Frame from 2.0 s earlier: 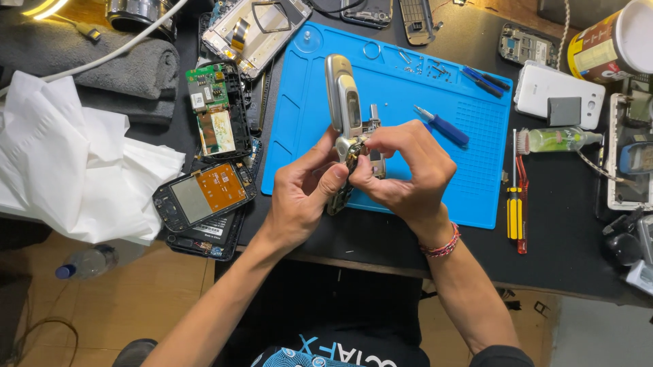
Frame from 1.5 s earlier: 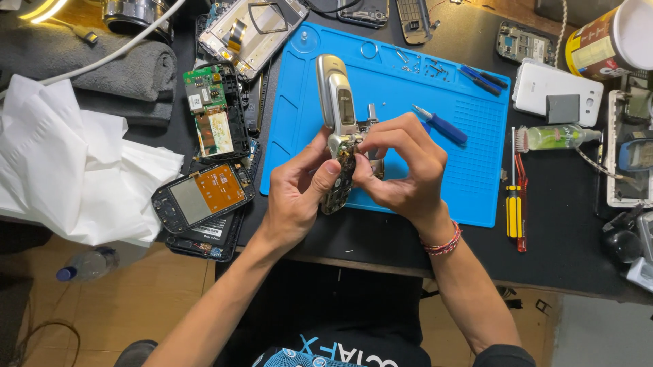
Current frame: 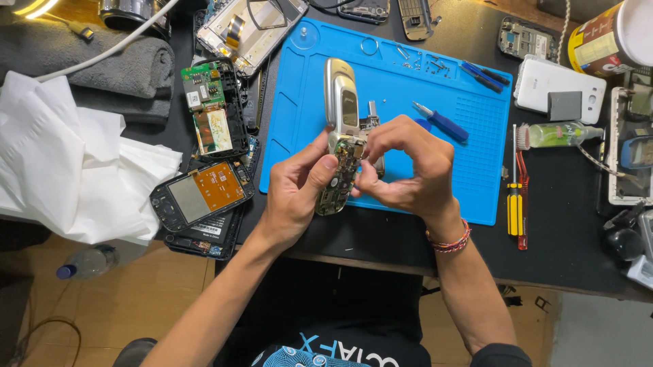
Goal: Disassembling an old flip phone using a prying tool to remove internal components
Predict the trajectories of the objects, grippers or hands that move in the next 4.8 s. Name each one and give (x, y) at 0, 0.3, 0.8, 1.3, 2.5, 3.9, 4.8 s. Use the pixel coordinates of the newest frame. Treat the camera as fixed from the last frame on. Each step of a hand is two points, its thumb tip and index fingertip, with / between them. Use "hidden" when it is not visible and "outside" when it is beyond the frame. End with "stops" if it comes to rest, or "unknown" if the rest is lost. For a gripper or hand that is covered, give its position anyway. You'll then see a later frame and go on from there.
left hand: (346, 164)/(347, 123) (334, 155)/(336, 118) (336, 156)/(338, 118) (337, 161)/(342, 123) (325, 155)/(332, 121) (329, 155)/(328, 114) (342, 159)/(332, 112)
right hand: (358, 153)/(369, 159) (353, 152)/(356, 146) (356, 152)/(367, 157) (356, 152)/(369, 154) (360, 152)/(363, 143) (361, 147)/(359, 151) (353, 147)/(361, 133)

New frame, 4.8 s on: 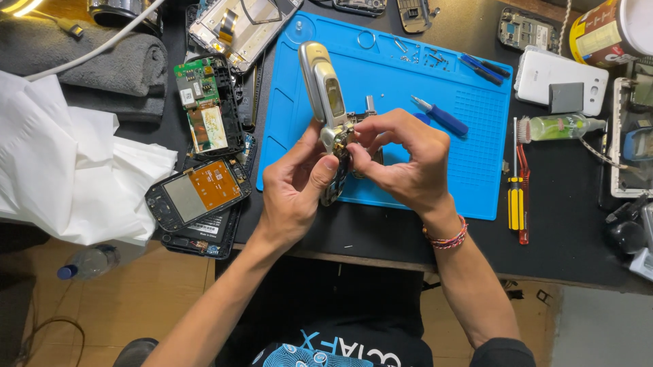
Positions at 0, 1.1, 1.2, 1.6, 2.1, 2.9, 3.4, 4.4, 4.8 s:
silver flip phone: (332, 122) (339, 122) (339, 122) (334, 123) (331, 124) (332, 122) (330, 124) (345, 136) (339, 127)
green keypad circuit board: (339, 165) (348, 157) (348, 157) (340, 167) (337, 169) (336, 167) (332, 168) (344, 182) (337, 170)
left hand: (338, 155)/(327, 107) (348, 169)/(328, 115) (347, 166)/(330, 114) (340, 157)/(328, 108) (334, 152)/(326, 106) (328, 151)/(327, 112) (321, 148)/(329, 115) (343, 161)/(343, 120) (326, 147)/(330, 111)
right hand: (349, 142)/(357, 127) (356, 139)/(360, 136) (356, 139)/(360, 136) (357, 140)/(356, 126) (351, 140)/(351, 144) (365, 129)/(363, 115) (363, 126)/(349, 131) (357, 145)/(362, 147) (359, 147)/(363, 154)

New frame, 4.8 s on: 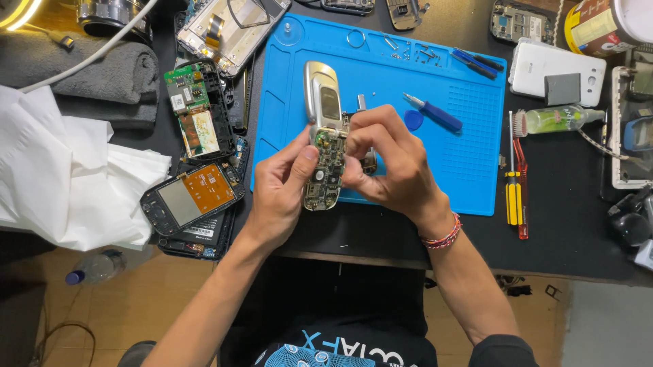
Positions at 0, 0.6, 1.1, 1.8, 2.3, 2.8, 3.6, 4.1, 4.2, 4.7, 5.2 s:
silver flip phone: (325, 128) (333, 132) (342, 135) (335, 128) (330, 123) (313, 116) (276, 106) (269, 110) (263, 113) (253, 116) (257, 117)
green keypad circuit board: (325, 171) (331, 179) (336, 179) (326, 179) (331, 180) (324, 192) (335, 173) (349, 169) (351, 171) (358, 165) (363, 153)
left hand: (313, 148)/(317, 113) (339, 164)/(336, 122) (330, 161)/(332, 123) (312, 151)/(320, 117) (305, 148)/(310, 112) (296, 149)/(298, 108) (279, 142)/(264, 91) (304, 161)/(257, 98) (306, 165)/(252, 101) (300, 169)/(238, 109) (302, 169)/(243, 109)
right hand: (346, 148)/(351, 154) (342, 141)/(346, 145) (357, 146)/(357, 152) (357, 149)/(353, 161) (350, 160)/(354, 161) (349, 186)/(353, 193) (358, 197)/(363, 179) (370, 176)/(374, 162) (378, 178)/(379, 163) (393, 172)/(387, 152) (396, 155)/(396, 134)

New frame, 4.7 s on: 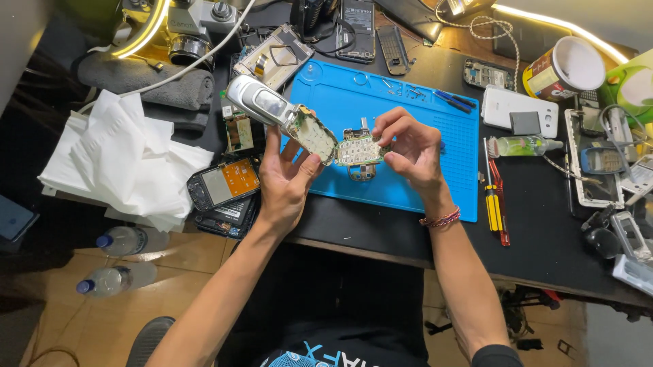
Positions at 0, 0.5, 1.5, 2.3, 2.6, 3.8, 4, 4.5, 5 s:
silver flip phone: (286, 116) (288, 117) (328, 124) (322, 120) stops
green keypad circuit board: (360, 152) (364, 146) (377, 133) (360, 152) (352, 153) (341, 160) (342, 161) stops
left hand: (317, 155)/(275, 111) (318, 155)/(279, 112) (316, 161)/(307, 126) (343, 159)/(342, 141) (341, 155)/(335, 159) (330, 157)/(325, 161) (332, 157)/(328, 159) stops
right hand: (386, 155)/(382, 144) (388, 146)/(389, 132) (387, 118)/(397, 96) (366, 127)/(369, 119) (353, 144)/(357, 122) (339, 160)/(338, 141) (341, 161)/(340, 144) (344, 158)/(342, 145) (340, 160)/(336, 150)

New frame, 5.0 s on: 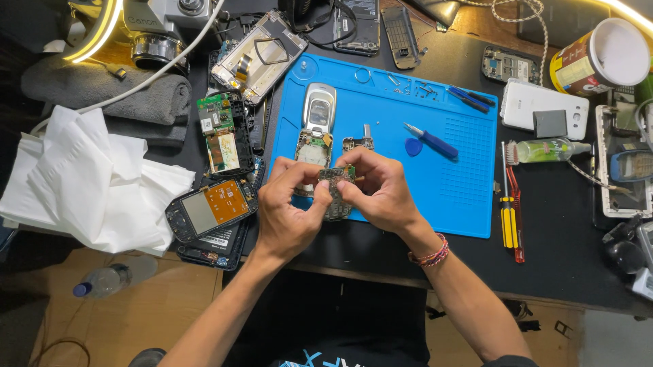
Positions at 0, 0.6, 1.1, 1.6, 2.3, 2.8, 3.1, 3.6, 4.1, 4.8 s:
left hand: (324, 182)/(325, 185) (331, 190)/(328, 191) (328, 189)/(325, 189) (320, 185)/(315, 193) (322, 187)/(316, 194) (324, 189)/(318, 195) (321, 188)/(315, 195) (320, 184)/(314, 191) stops

